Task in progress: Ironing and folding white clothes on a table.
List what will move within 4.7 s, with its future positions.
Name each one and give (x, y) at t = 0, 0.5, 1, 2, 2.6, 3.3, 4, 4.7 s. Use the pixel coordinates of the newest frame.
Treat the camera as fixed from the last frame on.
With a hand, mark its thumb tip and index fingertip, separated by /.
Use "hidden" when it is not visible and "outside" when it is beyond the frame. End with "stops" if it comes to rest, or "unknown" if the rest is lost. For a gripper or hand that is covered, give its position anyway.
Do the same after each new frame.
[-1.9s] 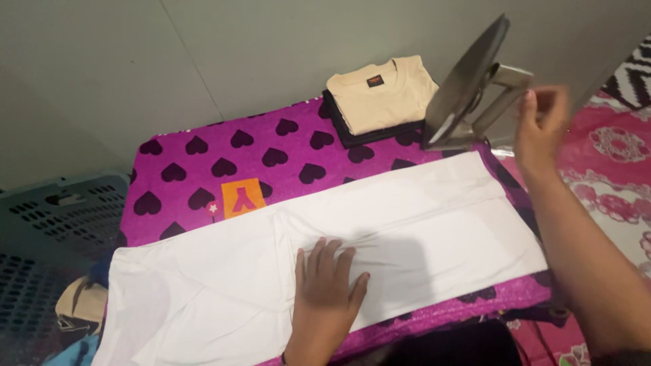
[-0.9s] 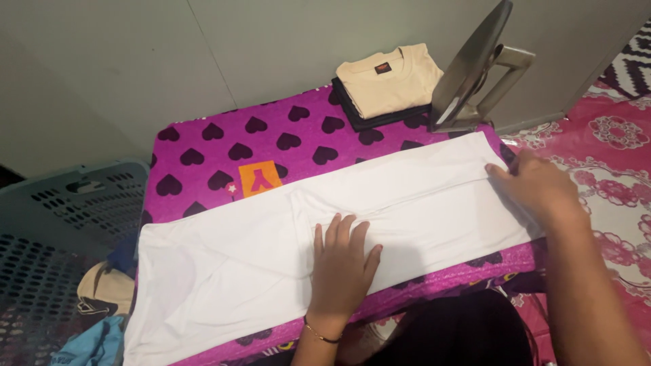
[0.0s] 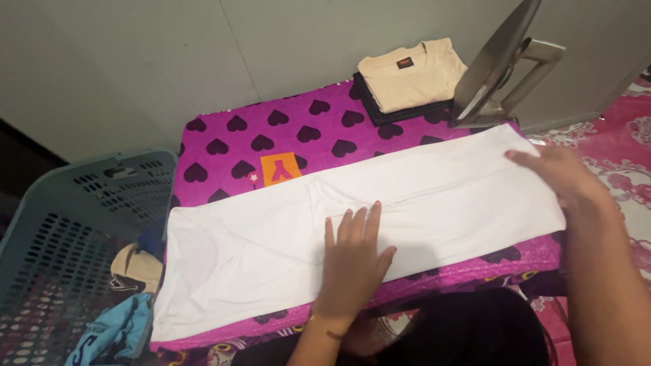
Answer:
white T-shirt: (354, 230) (394, 225) (438, 219) (349, 239) (355, 242) stops
metal clothes iron: (503, 73) (503, 73) (503, 73) (503, 73) (503, 73) (503, 73) (480, 82) (370, 185)
left hand: (393, 246)/(375, 204) (273, 254)/(249, 213) (251, 233)/(265, 215) (263, 241)/(263, 215) (350, 257)/(337, 214) (272, 264)/(246, 233) (267, 261)/(242, 232) (268, 264)/(242, 228)

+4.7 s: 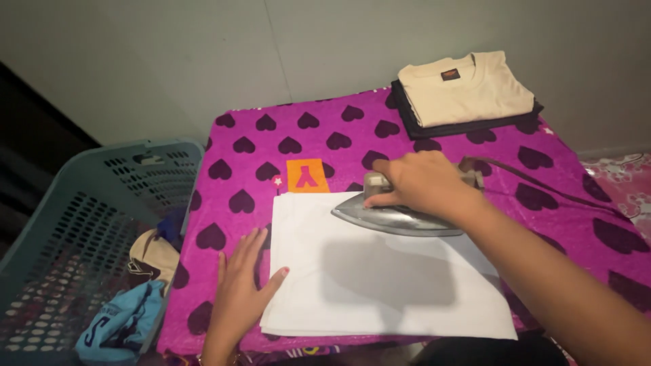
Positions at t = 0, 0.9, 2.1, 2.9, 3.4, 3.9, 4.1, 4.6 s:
metal clothes iron: (409, 208) (429, 231) (474, 307) (404, 301) (387, 303) (368, 299) (348, 282) (342, 264)
left hand: (288, 273)/(264, 233) (410, 346)/(412, 328) (413, 336)/(411, 328) (303, 321)/(298, 324) (282, 321)/(265, 294) (273, 324)/(261, 292) (279, 322)/(262, 289) (282, 328)/(292, 301)
right hand: (370, 207)/(386, 176) (394, 214)/(420, 190) (442, 279)/(449, 262) (370, 293)/(395, 267) (357, 303)/(383, 275) (336, 298)/(359, 264) (318, 283)/(336, 249) (320, 255)/(340, 224)

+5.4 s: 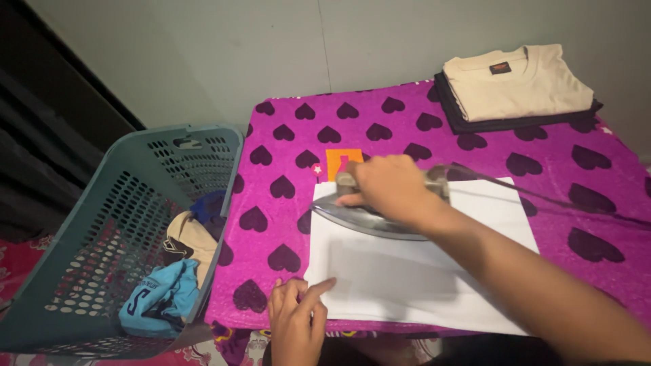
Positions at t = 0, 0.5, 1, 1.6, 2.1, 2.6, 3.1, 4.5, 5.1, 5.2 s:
metal clothes iron: (382, 207) (391, 209) (413, 219) (483, 227) (471, 224) (479, 211) (534, 276) (502, 280) (452, 281) (433, 274)
left hand: (320, 307)/(331, 283) (318, 307)/(329, 285) (318, 309)/(326, 286) (322, 310)/(330, 288) (440, 332)/(441, 318) (473, 337)/(474, 321) (488, 350)/(490, 328) (422, 329)/(416, 307) (335, 300)/(327, 314) (332, 298)/(323, 298)
right hand: (342, 207)/(359, 173) (349, 204)/(370, 176) (369, 210)/(390, 182) (438, 212)/(464, 181) (428, 219)/(445, 185) (435, 197)/(468, 174) (491, 263)/(517, 242) (458, 274)/(477, 250) (400, 283)/(417, 260) (385, 281)/(406, 252)

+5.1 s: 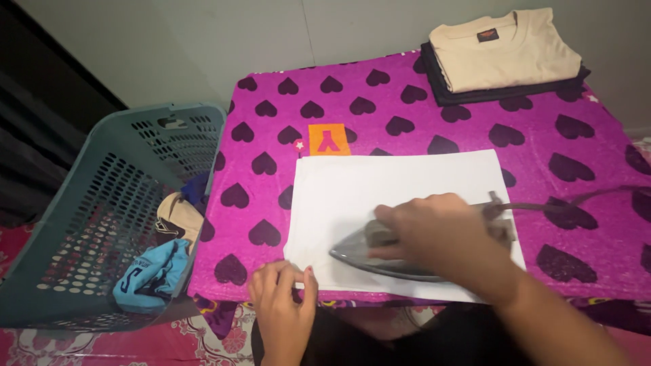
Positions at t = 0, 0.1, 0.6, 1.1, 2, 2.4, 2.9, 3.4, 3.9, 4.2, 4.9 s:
metal clothes iron: (422, 250) (404, 244) (404, 254) (419, 234) (361, 185) (366, 179) (388, 175) (540, 126) (630, 84) (635, 75) (637, 82)
left hand: (310, 273)/(302, 286) (307, 271)/(297, 271) (299, 273)/(273, 244) (297, 275)/(283, 247) (293, 274)/(279, 247) (288, 272)/(275, 246) (291, 276)/(277, 255) (293, 279)/(279, 255) (289, 279)/(278, 255) (288, 278)/(277, 255) (295, 278)/(263, 248)
right hand: (371, 254)/(389, 231) (357, 252)/(378, 223) (355, 259)/(379, 231) (372, 232)/(400, 206) (321, 189)/(341, 150) (331, 185)/(348, 146) (350, 181)/(363, 147) (519, 110)/(548, 90) outside outside (480, 220)/(490, 204)

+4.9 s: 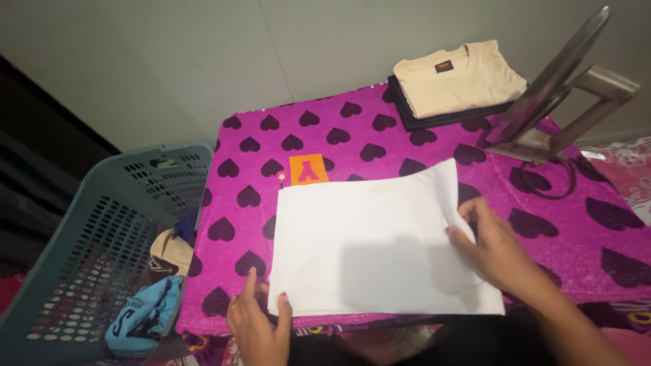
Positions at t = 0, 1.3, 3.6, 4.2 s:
metal clothes iron: (554, 102) (554, 102) (390, 194) (382, 186)
left hand: (284, 301)/(251, 274) (337, 258)/(324, 205) (424, 331)/(416, 290) (411, 323)/(409, 288)
right hand: (452, 231)/(460, 216) (422, 198)/(411, 175) (356, 200)/(371, 170) (357, 188)/(372, 163)

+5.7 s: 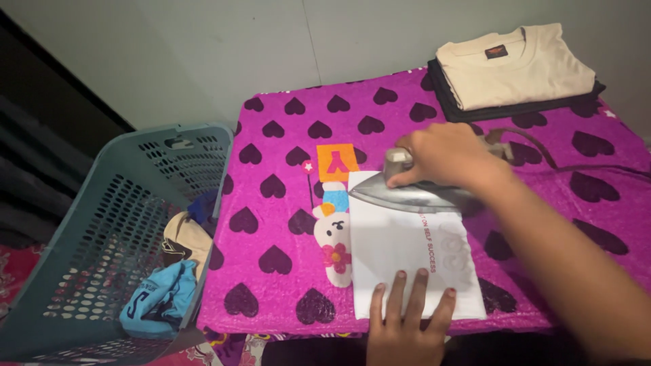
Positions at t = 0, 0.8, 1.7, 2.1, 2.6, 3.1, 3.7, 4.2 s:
metal clothes iron: (425, 185) (461, 196) (450, 201) (436, 201) (430, 204) (421, 203) (432, 224) (419, 231)
left hand: (443, 311)/(448, 290) (443, 311)/(448, 293) (442, 312)/(447, 293) (438, 309)/(444, 289) (436, 322)/(447, 286) (432, 316)/(442, 283) (431, 322)/(439, 285) (398, 313)/(400, 306)
right hand: (392, 185)/(408, 159) (424, 193)/(440, 163) (411, 201)/(426, 170) (397, 201)/(420, 170) (392, 206)/(413, 175) (379, 205)/(408, 176) (388, 228)/(410, 197) (378, 234)/(399, 204)

